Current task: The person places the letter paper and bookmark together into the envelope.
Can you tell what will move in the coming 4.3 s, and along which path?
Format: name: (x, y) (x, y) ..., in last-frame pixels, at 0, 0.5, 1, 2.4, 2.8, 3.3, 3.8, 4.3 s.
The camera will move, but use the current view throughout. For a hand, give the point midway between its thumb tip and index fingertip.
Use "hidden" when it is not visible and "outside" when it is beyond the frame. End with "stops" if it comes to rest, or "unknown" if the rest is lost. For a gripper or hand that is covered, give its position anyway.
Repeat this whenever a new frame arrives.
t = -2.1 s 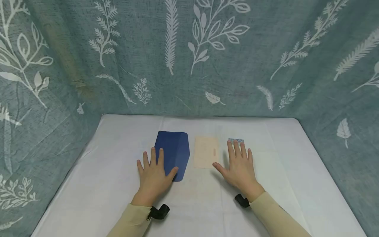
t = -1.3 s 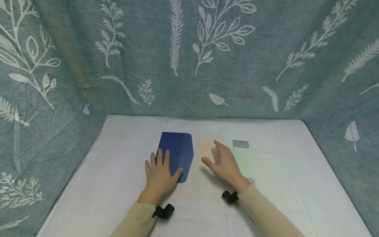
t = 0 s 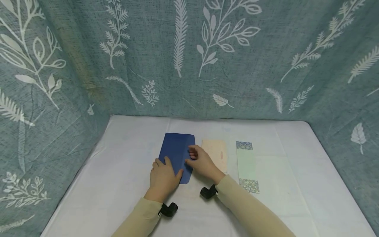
right hand: (180, 152) (180, 155) (177, 157) (188, 152) (206, 144) (211, 144) stops

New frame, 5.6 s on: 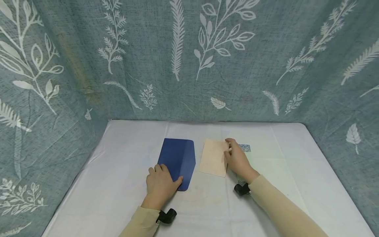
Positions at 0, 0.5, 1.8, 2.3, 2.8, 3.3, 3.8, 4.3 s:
cream letter paper: (214, 157) (212, 155) (192, 161) (189, 161) stops
right hand: (216, 143) (216, 142) (195, 154) (190, 156) (188, 156) (187, 158) stops

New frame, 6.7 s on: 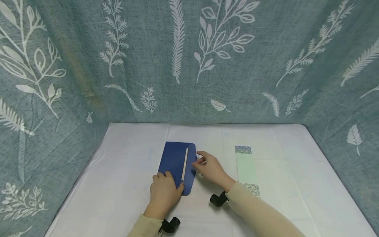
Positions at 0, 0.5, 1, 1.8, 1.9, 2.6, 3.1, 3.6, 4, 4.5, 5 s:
pale green bookmark with patterned ends: (246, 170) (246, 170) (246, 170) (246, 170) (246, 170) (245, 170) (245, 171) (245, 172) (246, 171) (245, 167) (233, 156)
right hand: (187, 156) (224, 151) (242, 156) (243, 158) (242, 159) (240, 161) (239, 162) (240, 165) (242, 161) (241, 155) (233, 148)

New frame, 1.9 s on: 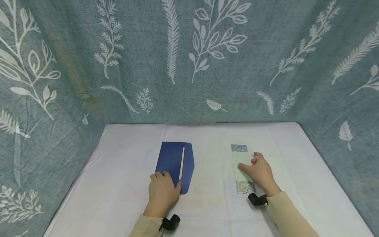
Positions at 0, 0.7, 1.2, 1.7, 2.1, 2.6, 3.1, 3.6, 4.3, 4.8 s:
pale green bookmark with patterned ends: (242, 169) (241, 168) (241, 169) (241, 169) (242, 169) (241, 165) (229, 155) (216, 153) (202, 152) (199, 154)
right hand: (238, 157) (236, 159) (236, 160) (236, 163) (238, 160) (237, 153) (229, 146) (216, 146) (203, 147) (200, 150)

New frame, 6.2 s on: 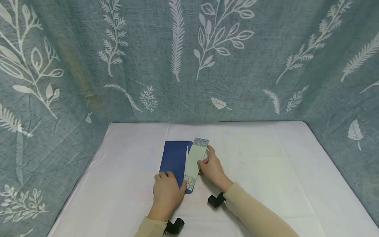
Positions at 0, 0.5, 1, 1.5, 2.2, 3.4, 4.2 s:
pale green bookmark with patterned ends: (195, 163) (194, 166) (192, 167) (191, 167) (188, 167) (186, 163) (187, 162)
right hand: (196, 152) (194, 152) (192, 154) (190, 154) (184, 156) (180, 158) (179, 159)

